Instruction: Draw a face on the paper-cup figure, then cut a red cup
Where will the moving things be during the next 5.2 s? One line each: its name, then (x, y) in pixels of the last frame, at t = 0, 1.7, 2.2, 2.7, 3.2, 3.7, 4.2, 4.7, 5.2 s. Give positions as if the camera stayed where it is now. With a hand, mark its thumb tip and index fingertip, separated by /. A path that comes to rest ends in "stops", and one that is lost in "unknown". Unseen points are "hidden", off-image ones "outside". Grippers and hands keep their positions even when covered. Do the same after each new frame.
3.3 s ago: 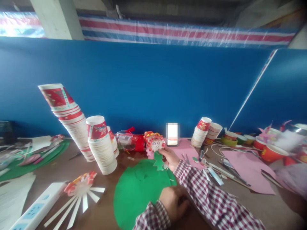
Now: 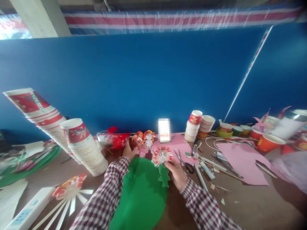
paper-cup figure with green body: (163, 164) (163, 166) (163, 164) (163, 165) (164, 162) (155, 140) (150, 139) (146, 138) (148, 138)
paper-cup figure with pink body: (139, 142) (133, 141) (134, 142) stops
left hand: (137, 147)/(130, 138) (129, 134)/(130, 131) (135, 125)/(134, 123) (137, 131)/(137, 129) (142, 158)/(141, 151) (139, 163)/(140, 158) (140, 164)/(141, 159) stops
right hand: (164, 162)/(164, 162) (165, 163)/(163, 163) (165, 162)/(162, 160) (165, 162)/(162, 160) (165, 160)/(166, 162) (155, 138)/(157, 141) unknown

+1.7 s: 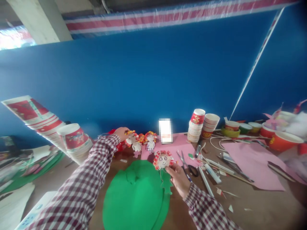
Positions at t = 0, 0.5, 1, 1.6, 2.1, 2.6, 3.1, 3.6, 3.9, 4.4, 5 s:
paper-cup figure with green body: (164, 170) (163, 168) (164, 169) (164, 166) (155, 143) (150, 141) (147, 140) (148, 140) (148, 141) stops
left hand: (129, 136)/(130, 133) (135, 127)/(134, 125) (138, 133)/(137, 131) (142, 161)/(141, 154) (139, 167)/(140, 161) (140, 168)/(142, 162) (141, 168)/(143, 162) (142, 169)/(144, 163) (142, 169)/(144, 163) (142, 169)/(144, 163) (144, 170)/(147, 166)
right hand: (165, 167)/(164, 166) (165, 166)/(163, 163) (166, 166)/(163, 163) (166, 164)/(167, 165) (155, 140)/(158, 143) unknown

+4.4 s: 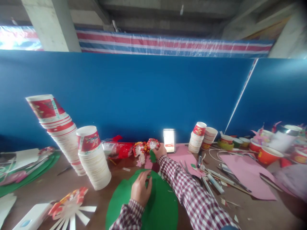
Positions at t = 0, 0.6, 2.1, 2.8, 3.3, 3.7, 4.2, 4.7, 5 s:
maroon body-shaped cutout: (155, 167) (155, 167) (155, 167) (141, 165) (145, 169) (165, 174) (165, 176) (166, 174) (167, 174)
white paper-cup piece: (161, 173) (161, 173) (170, 178) (176, 180) (180, 180) (184, 178) stops
left hand: (149, 177)/(151, 171) (151, 179)/(153, 174) (148, 188)/(150, 182) (139, 171)/(137, 165) (148, 176)/(144, 174) (171, 180)/(167, 180) (169, 181)/(163, 176) (172, 179)/(168, 185) (174, 179)/(170, 182)
right hand: (154, 149)/(157, 145) (159, 152)/(160, 149) (168, 175)/(165, 170) (175, 177)/(173, 175) (178, 182)/(179, 180) (178, 184)/(179, 182) stops

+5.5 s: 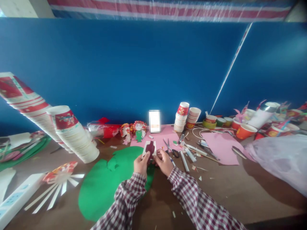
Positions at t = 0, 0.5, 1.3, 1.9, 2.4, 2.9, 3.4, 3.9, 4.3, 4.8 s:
white paper-cup piece: (152, 149) (156, 152) stops
left hand: (151, 151)/(150, 155) (154, 155)/(154, 158) stops
right hand: (153, 155)/(156, 155) (155, 152)/(155, 154) (157, 150)/(159, 156) (156, 151)/(159, 157) (156, 152)/(160, 157) (156, 152)/(159, 157) (157, 152)/(160, 157) stops

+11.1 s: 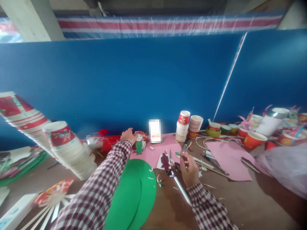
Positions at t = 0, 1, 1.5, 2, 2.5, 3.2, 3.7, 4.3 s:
paper-cup figure with green body: (140, 142) (140, 143) (149, 182) (162, 198) stops
white marker pen: (189, 176) (189, 176) (189, 176) (189, 176) (189, 176) (189, 176) (190, 172) (192, 171)
left hand: (137, 134)/(133, 129) (140, 139)/(138, 135) (147, 175)/(149, 161) (158, 189)/(161, 177) (160, 188)/(162, 176) (166, 229)/(172, 220) outside/(169, 222) outside/(169, 226)
right hand: (181, 159)/(179, 155) (184, 155)/(182, 154) (181, 187)/(181, 183) (196, 201)/(193, 195) (195, 202)/(192, 196) (189, 183)/(191, 183) (192, 177)/(191, 173) (197, 180)/(193, 171)

